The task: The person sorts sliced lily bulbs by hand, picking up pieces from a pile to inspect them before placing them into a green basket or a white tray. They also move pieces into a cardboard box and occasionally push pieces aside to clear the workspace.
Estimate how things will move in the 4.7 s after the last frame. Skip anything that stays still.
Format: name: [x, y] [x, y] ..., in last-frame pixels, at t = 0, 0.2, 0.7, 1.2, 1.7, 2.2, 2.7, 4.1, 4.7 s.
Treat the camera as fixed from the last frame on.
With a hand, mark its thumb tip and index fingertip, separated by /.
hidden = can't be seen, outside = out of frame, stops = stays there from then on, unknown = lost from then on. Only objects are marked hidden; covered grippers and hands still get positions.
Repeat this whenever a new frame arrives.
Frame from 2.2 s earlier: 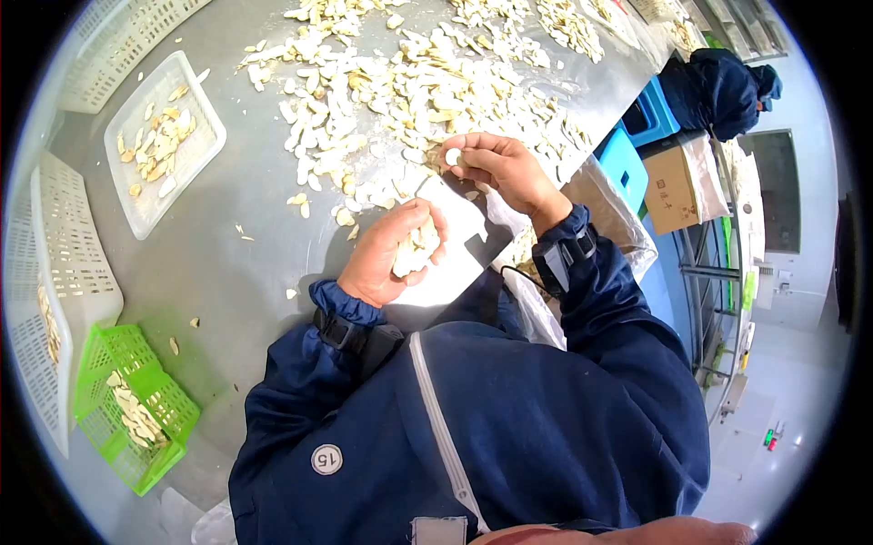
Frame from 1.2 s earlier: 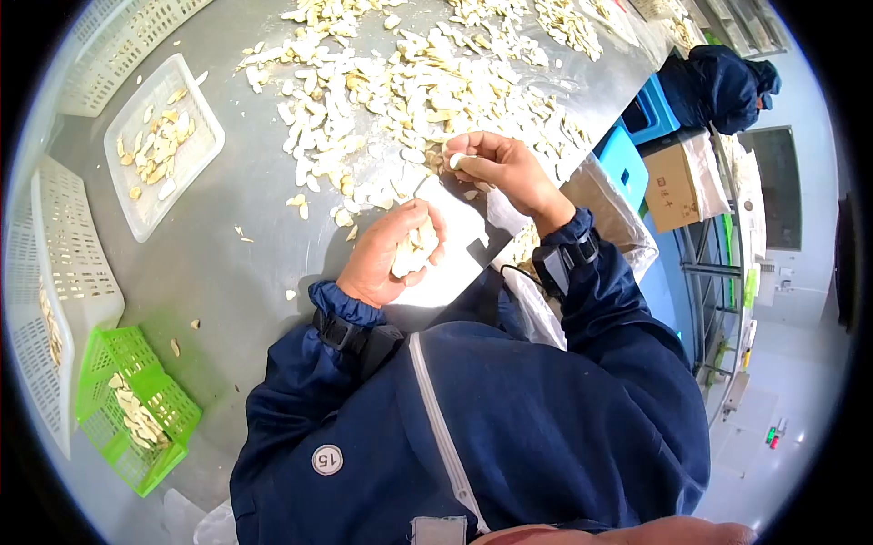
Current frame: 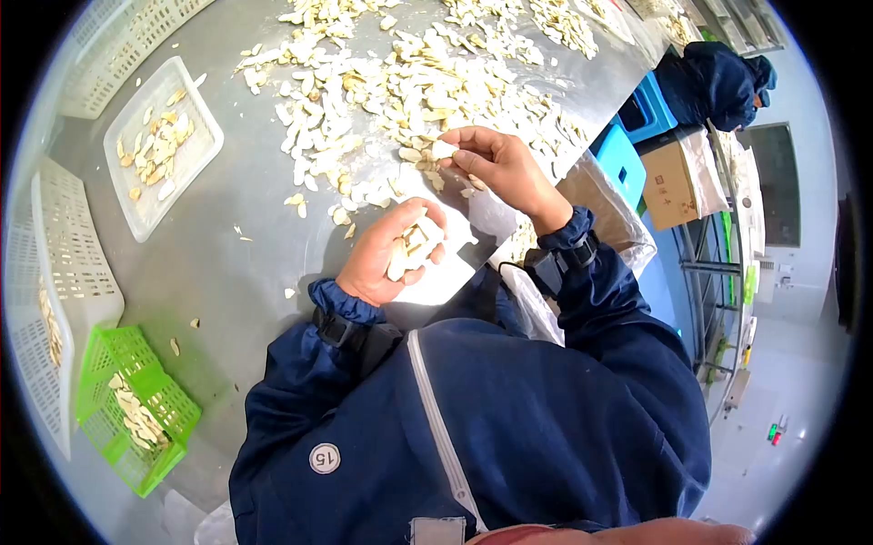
handful of lily bulb slices: [413, 248] [415, 248] [414, 250] [416, 249] [417, 249] [418, 249] [419, 268] [419, 257] [416, 254]
left hand: [415, 202]/[436, 218] [415, 203]/[435, 219] [416, 203]/[437, 223] [419, 205]/[438, 225] [419, 205]/[440, 229] [420, 204]/[440, 230] [431, 218]/[448, 247] [427, 214]/[443, 232] [421, 209]/[439, 227]
right hand: [454, 157]/[443, 144] [451, 160]/[444, 148] [458, 116]/[456, 101] [469, 165]/[458, 147] [466, 168]/[456, 151] [453, 173]/[449, 159] [412, 214]/[393, 192] [486, 161]/[472, 145] [469, 98]/[477, 86]

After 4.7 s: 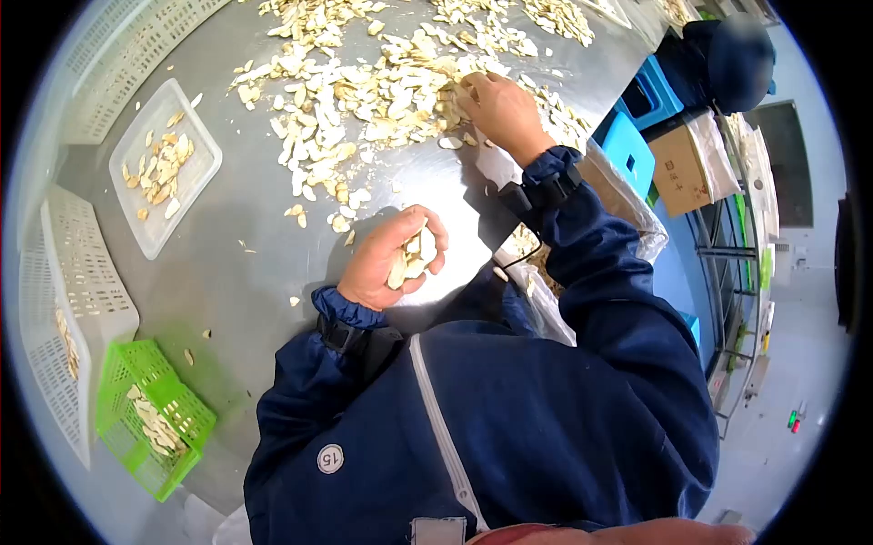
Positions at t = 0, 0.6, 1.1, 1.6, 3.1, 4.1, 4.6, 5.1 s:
handful of lily bulb slices: [412, 258] [409, 257] [408, 244] [341, 227] [375, 230] [105, 233] hidden hidden
long white lily bulb slice: hidden hidden hidden hidden [449, 135] [426, 184] [411, 200] [397, 210]
left hand: [415, 213]/[434, 229] [410, 210]/[434, 224] [399, 204]/[432, 210] [322, 190]/[347, 181] [362, 190]/[392, 194] [77, 236]/[77, 218] unknown
right hand: [461, 96]/[469, 84] [487, 137]/[486, 131] [463, 133]/[466, 120] [501, 150]/[487, 139] [453, 148]/[448, 133] [435, 188]/[420, 172] [423, 208]/[409, 187] [417, 235]/[405, 235]

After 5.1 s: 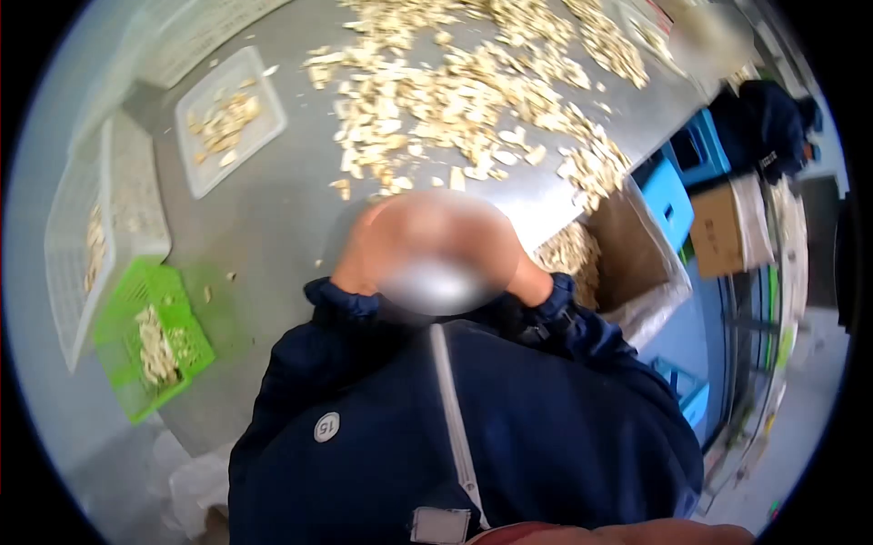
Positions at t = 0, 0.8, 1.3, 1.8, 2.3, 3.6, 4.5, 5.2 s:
long white lily bulb slice: [429, 198] [406, 209] [400, 206] [393, 208] [395, 199] [395, 222] hidden hidden
pile of lily bulb slices: [450, 104] [450, 104] [450, 104] [450, 104] [450, 104] [426, 104] [415, 111] [415, 111]
left hand: [417, 206]/[436, 209] [391, 193]/[409, 199] [408, 210]/[415, 189] [403, 215]/[405, 199] [396, 202]/[406, 181] [391, 193]/[406, 197] [384, 187]/[393, 211] [382, 186]/[394, 202]
right hand: [442, 223]/[432, 223] [462, 182]/[464, 161] [455, 194]/[457, 169] [457, 179]/[454, 151] [477, 169]/[474, 146] [471, 149]/[459, 131] [443, 174]/[448, 156] [415, 153]/[414, 152]

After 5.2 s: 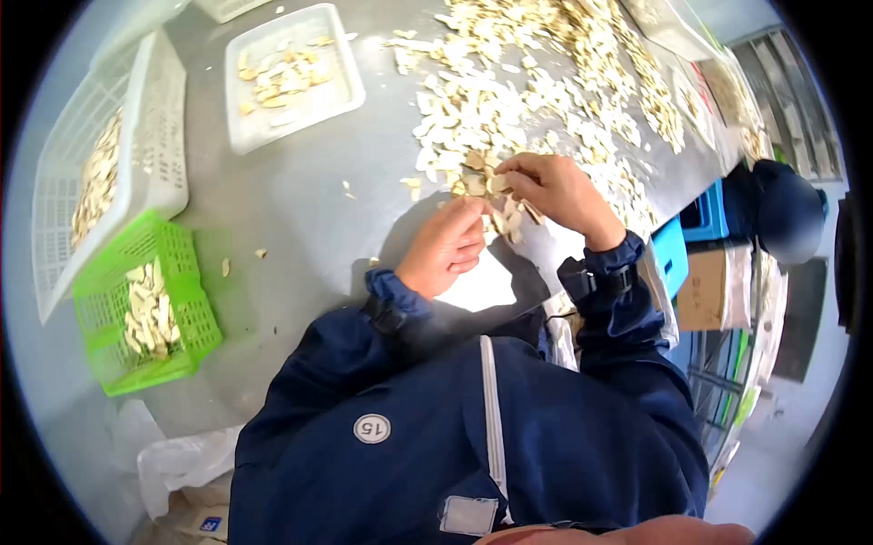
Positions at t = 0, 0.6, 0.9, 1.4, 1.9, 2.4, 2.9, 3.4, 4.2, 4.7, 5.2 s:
left hand: [477, 201]/[483, 220] [461, 189]/[465, 201] [466, 194]/[475, 218] [466, 194]/[469, 220] [468, 197]/[471, 221] [448, 187]/[454, 213] [455, 190]/[461, 214] [442, 186]/[450, 210] [434, 183]/[444, 206] [402, 180]/[413, 205] [477, 201]/[480, 224]
right hand: [512, 178]/[504, 173] [442, 119]/[434, 105] [505, 141]/[498, 120] [547, 197]/[545, 180] [498, 150]/[495, 136] [506, 268]/[498, 254] [533, 219]/[533, 195] [550, 214]/[545, 186] [494, 195]/[490, 181] [453, 160]/[447, 132] [570, 243]/[571, 231]

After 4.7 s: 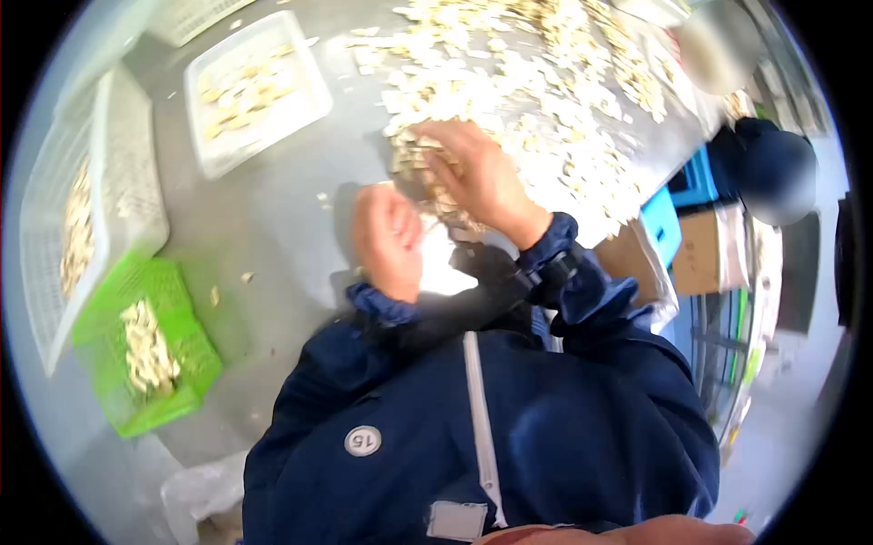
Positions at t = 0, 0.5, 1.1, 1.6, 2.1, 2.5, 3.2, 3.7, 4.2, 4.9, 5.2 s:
pile of lily bulb slices: [491, 98] [491, 98] [491, 98] [491, 98] [491, 98] [491, 98] [491, 98] [483, 109] [470, 113] stops
left hand: [376, 187]/[391, 211] [457, 199]/[463, 222] [461, 203]/[465, 225] [463, 202]/[466, 223] [458, 202]/[464, 222] [456, 201]/[458, 226] [458, 201]/[466, 221] stops
right hand: [427, 160]/[417, 131] [558, 227]/[557, 216] [598, 211]/[593, 191] [610, 194]/[610, 186] [628, 209]/[633, 193] [610, 223]/[609, 210] [593, 222]/[597, 212] [606, 189]/[613, 178] [591, 155]/[589, 141] [568, 111]/[562, 98] [531, 112]/[523, 101]

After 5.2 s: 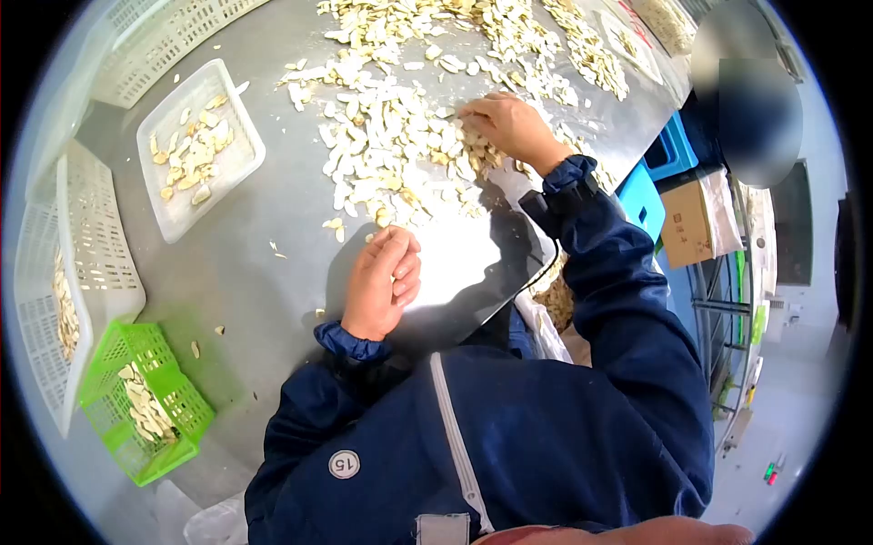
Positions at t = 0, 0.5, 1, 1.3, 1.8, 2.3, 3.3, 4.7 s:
pile of lily bulb slices: [412, 131] [412, 131] [412, 131] [412, 131] [412, 131] [412, 131] [442, 121] [455, 106]
yellowish lily bulb slice: hidden hidden [437, 65] [398, 93] [237, 112] hidden hidden hidden
right hand: [472, 118]/[463, 108] [467, 79]/[467, 72] [429, 66]/[444, 61] [399, 100]/[415, 91] [225, 95]/[252, 69] [356, 201]/[330, 169] [361, 168]/[337, 143] [307, 113]/[302, 97]

